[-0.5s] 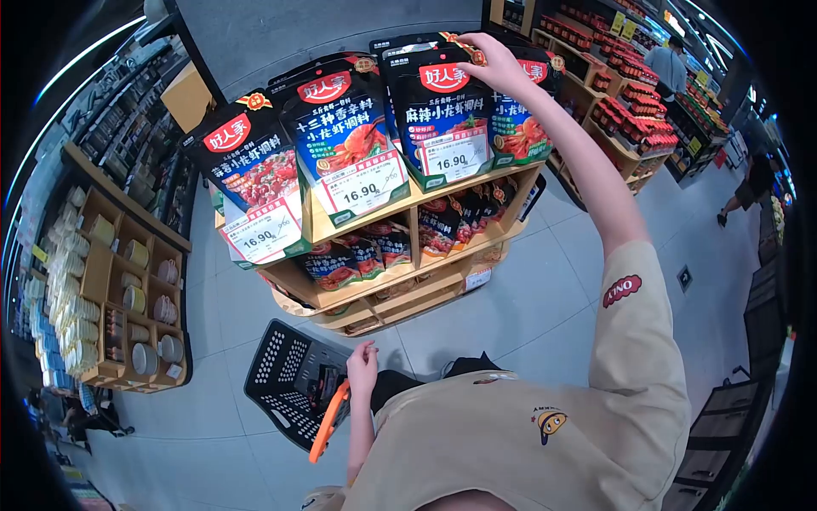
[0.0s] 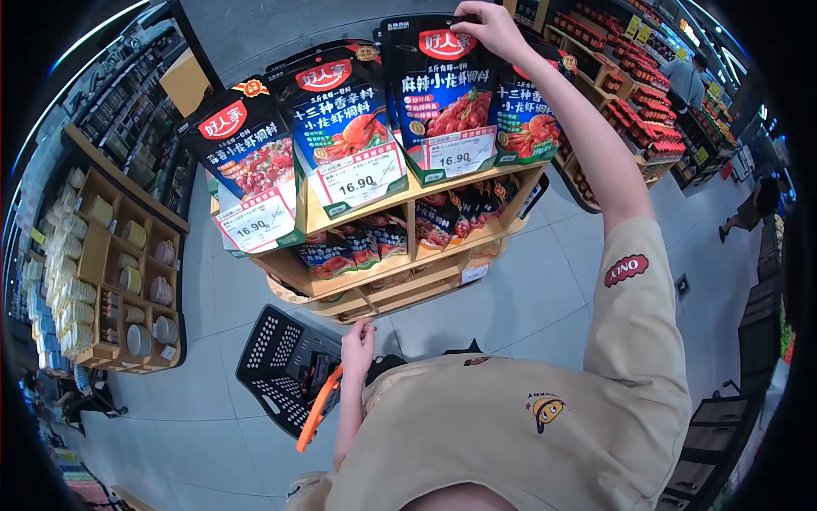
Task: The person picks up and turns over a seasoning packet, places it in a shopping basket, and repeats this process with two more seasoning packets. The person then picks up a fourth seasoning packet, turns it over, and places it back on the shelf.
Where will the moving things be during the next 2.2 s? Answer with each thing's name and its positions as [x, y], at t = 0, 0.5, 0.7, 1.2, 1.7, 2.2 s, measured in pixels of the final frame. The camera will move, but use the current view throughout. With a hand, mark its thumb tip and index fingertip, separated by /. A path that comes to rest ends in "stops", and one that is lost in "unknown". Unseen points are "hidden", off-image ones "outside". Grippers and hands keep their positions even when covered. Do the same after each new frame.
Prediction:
blue and black spicy crayfish seasoning packet: [444, 93] [426, 29] [419, 71] [435, 134] [436, 145] [434, 149]
left hand: [371, 328]/[372, 321] [381, 289]/[376, 269] [408, 266]/[387, 209] [408, 237]/[402, 205] [406, 240]/[400, 211] [409, 244]/[399, 214]
right hand: [455, 27]/[460, 18] outside outside [463, 20]/[470, 8] [467, 39]/[474, 25] [471, 41]/[479, 22]

